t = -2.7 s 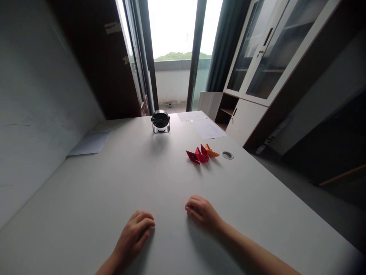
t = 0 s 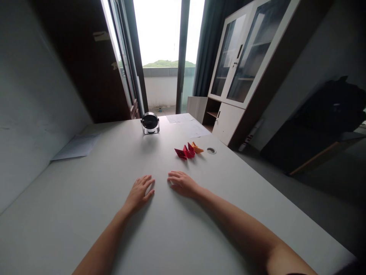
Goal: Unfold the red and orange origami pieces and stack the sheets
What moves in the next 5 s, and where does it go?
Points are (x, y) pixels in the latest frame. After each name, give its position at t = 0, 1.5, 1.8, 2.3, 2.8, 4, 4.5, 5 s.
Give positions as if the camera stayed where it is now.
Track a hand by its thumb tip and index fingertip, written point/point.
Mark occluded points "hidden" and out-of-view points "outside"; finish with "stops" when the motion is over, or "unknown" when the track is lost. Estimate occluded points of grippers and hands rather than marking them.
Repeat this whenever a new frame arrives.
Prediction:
red origami paper: (180, 154) (159, 175) (157, 176) (151, 178) (153, 175) (161, 185) (167, 189) (165, 182)
left hand: (152, 190)/(155, 181) (153, 178)/(154, 174) (150, 177)/(151, 179) (140, 171)/(142, 173) (140, 171)/(139, 176) (162, 182)/(162, 181) (169, 186)/(167, 191) (166, 188)/(163, 187)
right hand: (173, 187)/(168, 182) (165, 174)/(163, 177) (164, 177)/(162, 179) (164, 178)/(161, 179) (169, 172)/(167, 174) (173, 169)/(171, 170) (172, 172)/(169, 172) (170, 173)/(168, 174)

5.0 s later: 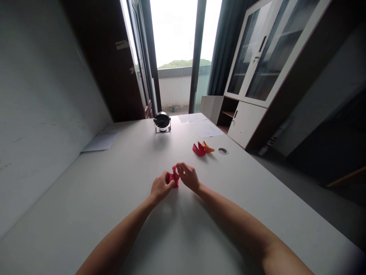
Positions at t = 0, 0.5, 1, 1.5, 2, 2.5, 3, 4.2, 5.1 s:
red origami paper: (174, 178) (173, 172) (167, 175) (166, 168) (170, 164) (166, 167) (167, 168) (164, 169) (165, 172)
left hand: (174, 181)/(172, 180) (171, 176)/(167, 177) (166, 172)/(164, 175) (160, 167)/(159, 171) (160, 167)/(160, 171) (167, 171)/(170, 166) (163, 169)/(168, 165) (152, 164)/(155, 166) (149, 164)/(152, 165)
right hand: (179, 168)/(177, 168) (182, 163)/(181, 164) (172, 174)/(171, 171) (174, 171)/(174, 171) (181, 162)/(182, 166) (177, 167)/(178, 170) (177, 167)/(178, 168) (174, 172)/(172, 169) (178, 170)/(176, 166)

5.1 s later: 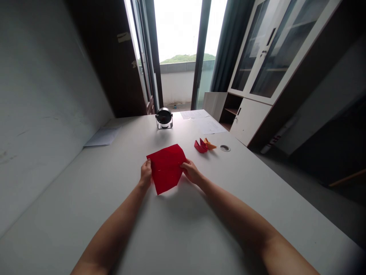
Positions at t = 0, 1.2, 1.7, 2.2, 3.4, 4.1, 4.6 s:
red origami paper: (167, 167) (168, 160) (118, 159) stops
red origami paper: (198, 147) (198, 147) (198, 147) (197, 146) (165, 164) (165, 165) (168, 166)
left hand: (151, 159)/(154, 160) (157, 161)/(152, 154) (110, 167)/(102, 164) (134, 164)/(135, 160) (163, 165)/(162, 157) (163, 166)/(165, 164) (163, 165)/(166, 163)
right hand: (180, 165)/(177, 162) (181, 160)/(184, 164) (200, 151)/(201, 147) (198, 151)/(197, 147) (172, 170)/(167, 171) (174, 167)/(170, 166) (175, 166)/(174, 167)

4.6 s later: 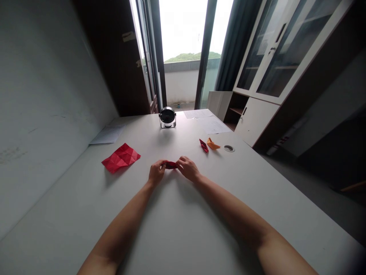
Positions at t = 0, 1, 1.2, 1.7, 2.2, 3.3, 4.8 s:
red origami paper: (170, 165) (165, 164) (168, 165) (173, 167) (174, 165) (178, 165) (173, 172)
right hand: (177, 165)/(176, 166) (170, 174)/(169, 172) (173, 168)/(172, 169) (176, 165)/(175, 162) (176, 164)/(175, 162) (182, 160)/(182, 153) (178, 163)/(176, 167)

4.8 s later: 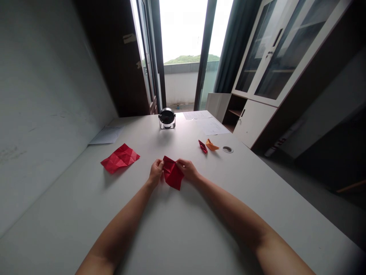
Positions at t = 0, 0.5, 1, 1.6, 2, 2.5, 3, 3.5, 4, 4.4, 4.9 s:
red origami paper: (173, 173) (173, 174) (172, 176) (174, 181) (172, 180) (173, 173) (169, 172) (169, 168) stops
left hand: (165, 161)/(164, 165) (167, 164)/(167, 162) (165, 163)/(165, 163) (167, 162)/(165, 165) (160, 161)/(160, 162) (158, 157)/(161, 159) (169, 166)/(170, 163) (165, 162)/(166, 160) (157, 158)/(156, 159) stops
right hand: (177, 164)/(176, 167) (177, 164)/(175, 168) (176, 168)/(175, 170) (174, 172)/(175, 174) (173, 171)/(173, 173) (177, 166)/(177, 168) (176, 166)/(176, 168) (178, 164)/(178, 166) (180, 160)/(181, 164) (178, 164)/(176, 158) (183, 157)/(184, 160)

